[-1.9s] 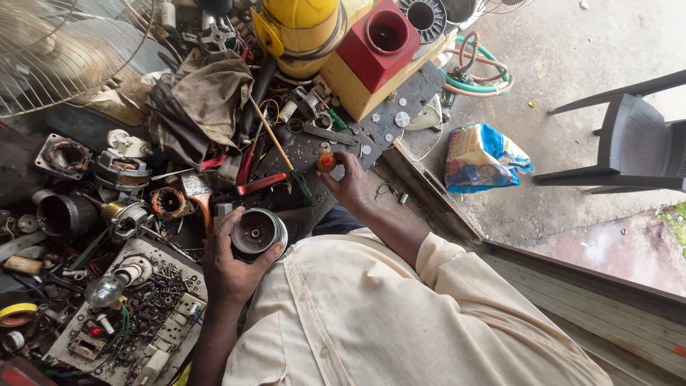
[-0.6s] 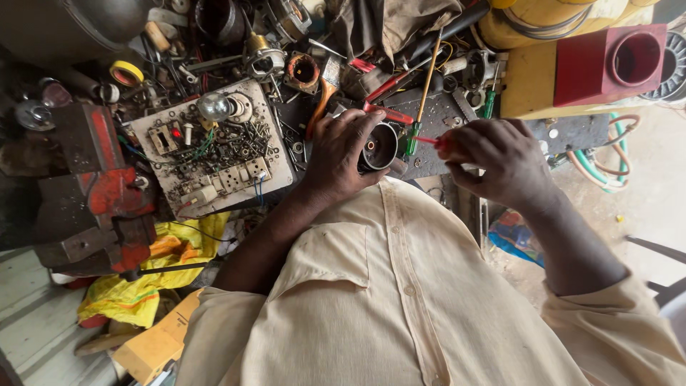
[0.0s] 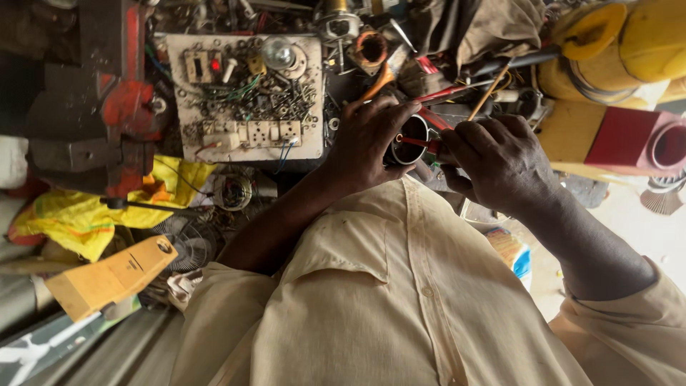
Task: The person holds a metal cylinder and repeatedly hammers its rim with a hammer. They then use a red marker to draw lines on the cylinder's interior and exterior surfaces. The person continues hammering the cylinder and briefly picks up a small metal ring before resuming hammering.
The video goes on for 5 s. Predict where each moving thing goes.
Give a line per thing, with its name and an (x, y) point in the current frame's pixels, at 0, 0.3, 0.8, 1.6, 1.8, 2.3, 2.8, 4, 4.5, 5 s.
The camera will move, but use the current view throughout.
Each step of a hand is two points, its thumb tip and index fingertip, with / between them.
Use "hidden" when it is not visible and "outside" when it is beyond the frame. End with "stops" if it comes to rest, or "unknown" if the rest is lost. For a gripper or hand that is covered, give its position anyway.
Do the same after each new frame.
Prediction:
orange oil bottle with red nozzle: (442, 148) (436, 142) (433, 142) (434, 138) (433, 135) (434, 140) (432, 143) (432, 139) stops
right hand: (448, 170)/(445, 138) (443, 168)/(443, 133) (439, 166)/(437, 129) (440, 160)/(441, 125) (442, 160)/(441, 124) (445, 157)/(442, 129) (442, 160)/(439, 130) stops

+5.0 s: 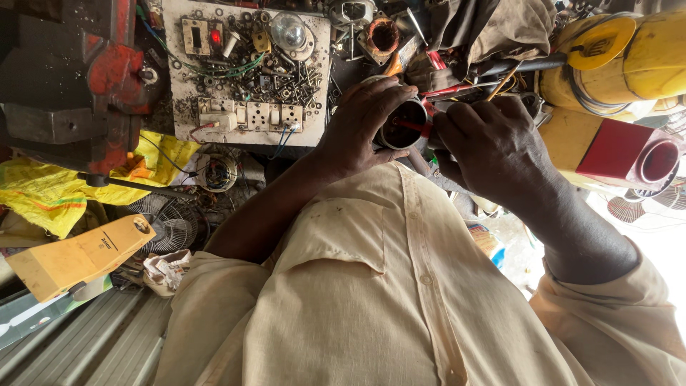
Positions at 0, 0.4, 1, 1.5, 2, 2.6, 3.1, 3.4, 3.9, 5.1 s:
steel mixer jar with black base: (401, 120) (401, 122) (401, 120) (403, 120) (405, 111) (414, 129) (415, 115) (385, 68) (406, 82) (404, 91)
orange oil bottle with red nozzle: (430, 131) (427, 132) (426, 128) (427, 133) (437, 127) (441, 142) (508, 146) (520, 144) (517, 147) (448, 106)
left hand: (411, 152)/(410, 89) (412, 151)/(410, 91) (410, 150)/(410, 82) (410, 149)/(408, 79) (409, 148)/(405, 67) (412, 160)/(431, 79) (412, 110)/(417, 36) (370, 20)/outside (375, 55)/(389, 38) (366, 50)/(400, 55)
right hand: (438, 158)/(439, 125) (434, 155)/(435, 127) (431, 150)/(434, 121) (436, 155)/(435, 124) (433, 149)/(435, 126) (451, 162)/(455, 148) (489, 183)/(528, 134) (501, 187)/(546, 139) (498, 183)/(522, 143) (440, 131)/(462, 104)

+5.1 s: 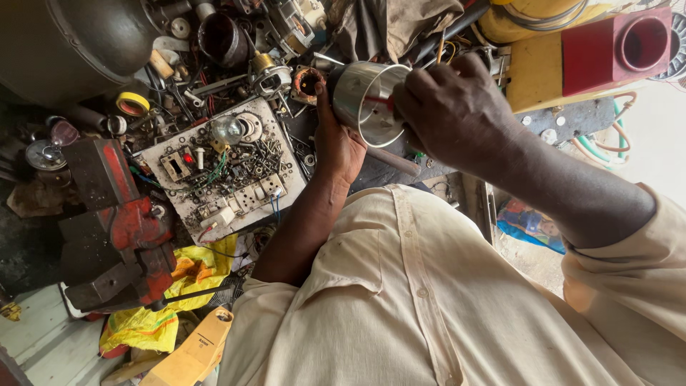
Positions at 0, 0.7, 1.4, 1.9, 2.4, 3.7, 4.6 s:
steel mixer jar with black base: (368, 101) (368, 104) (316, 58) (328, 68) (364, 75) (359, 80) (331, 105)
orange oil bottle with red nozzle: (393, 103) (395, 101) (411, 94) (429, 86) (399, 80) (395, 89) (579, 93)
left hand: (316, 90)/(351, 73) (317, 91)/(347, 73) (245, 42)/(301, 9) (287, 55)/(314, 21) (301, 66)/(342, 40) (299, 71)/(342, 46) (269, 105)/(301, 73)
right hand: (399, 125)/(403, 95) (402, 126)/(406, 99) (406, 99)/(392, 59) (436, 123)/(438, 88) (413, 115)/(419, 77) (406, 117)/(416, 88) (544, 106)/(575, 47)

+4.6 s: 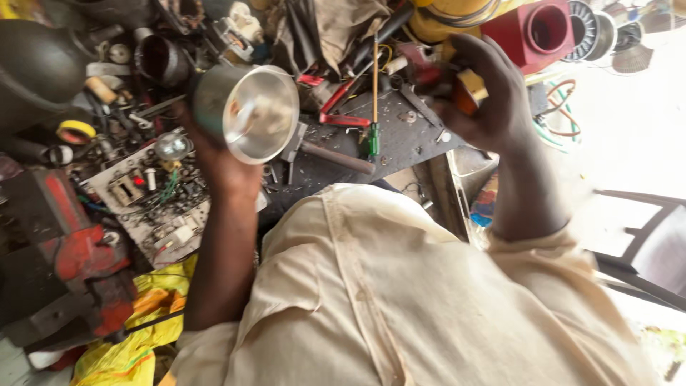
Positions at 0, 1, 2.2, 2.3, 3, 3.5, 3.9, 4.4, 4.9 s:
steel mixer jar with black base: (247, 113) (260, 144) (281, 152) (283, 150) (317, 125) (346, 121) (358, 124) (210, 266) (131, 374)
orange oil bottle with red nozzle: (463, 91) (494, 77) stops
small metal mixer blade with shaft: hidden (453, 140) (384, 139) (383, 139) (421, 92) (401, 105) (405, 95) hidden hidden
left hand: (176, 117)/(211, 83) (209, 144)/(239, 119) (228, 151)/(258, 131) (229, 150)/(259, 130) (297, 129)/(266, 117) (308, 125)/(312, 114) (320, 132)/(334, 121) (179, 280)/(192, 232) outside/(91, 357)
right hand: (436, 105)/(452, 48) (438, 139)/(451, 126) (386, 147)/(385, 131) (384, 148)/(384, 130) (418, 103)/(423, 88) (403, 107)/(405, 94) (407, 100)/(409, 95) (372, 120)/(372, 111) (251, 144)/(244, 137)

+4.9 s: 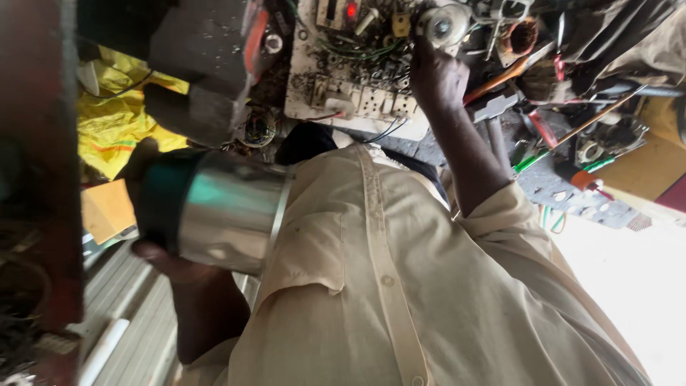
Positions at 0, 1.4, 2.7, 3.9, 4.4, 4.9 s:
steel mixer jar with black base: (218, 211) (205, 205) (188, 167) (184, 153) (216, 134) (224, 140)
hammer: (494, 121) (494, 121) (494, 121) (494, 121) (494, 121) (491, 104)
small metal mixer blade with shaft: hidden (447, 97) (242, 170) hidden hidden hidden
left hand: (142, 247)/(155, 148) (143, 271)/(115, 176) (241, 177)/(135, 158) (213, 179)/(178, 165) (230, 167)/(215, 137) (231, 148)/(216, 138)
right hand: (415, 47)/(415, 32) (452, 100)/(454, 79) (256, 173)/(240, 167) (212, 165)/(190, 164) (237, 175)/(211, 163) (462, 108)/(485, 80)

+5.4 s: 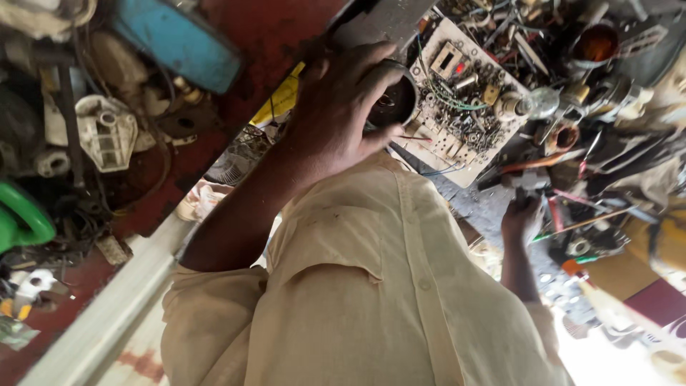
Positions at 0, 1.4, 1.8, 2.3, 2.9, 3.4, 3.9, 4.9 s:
steel mixer jar with black base: (390, 96) (390, 112) (392, 113) (393, 120) (389, 124) (404, 110) (438, 102) (497, 155)
hammer: (527, 184) (400, 144) (404, 146) (394, 150) (384, 143) (524, 168) (547, 212) (646, 179)
left hand: (393, 135)/(391, 71) (402, 147)/(375, 66) (403, 150)/(377, 67) (403, 152)/(382, 71) (401, 152)/(380, 72) (415, 145)/(404, 65) (438, 147)/(426, 59) (503, 194)/(480, 131)
right hand: (512, 194)/(529, 192) (440, 168)/(437, 157) (443, 173)/(441, 151) (444, 175)/(439, 153) (443, 169)/(446, 137) (517, 190)/(543, 174) (521, 220)/(546, 212) (515, 31)/(503, 22)

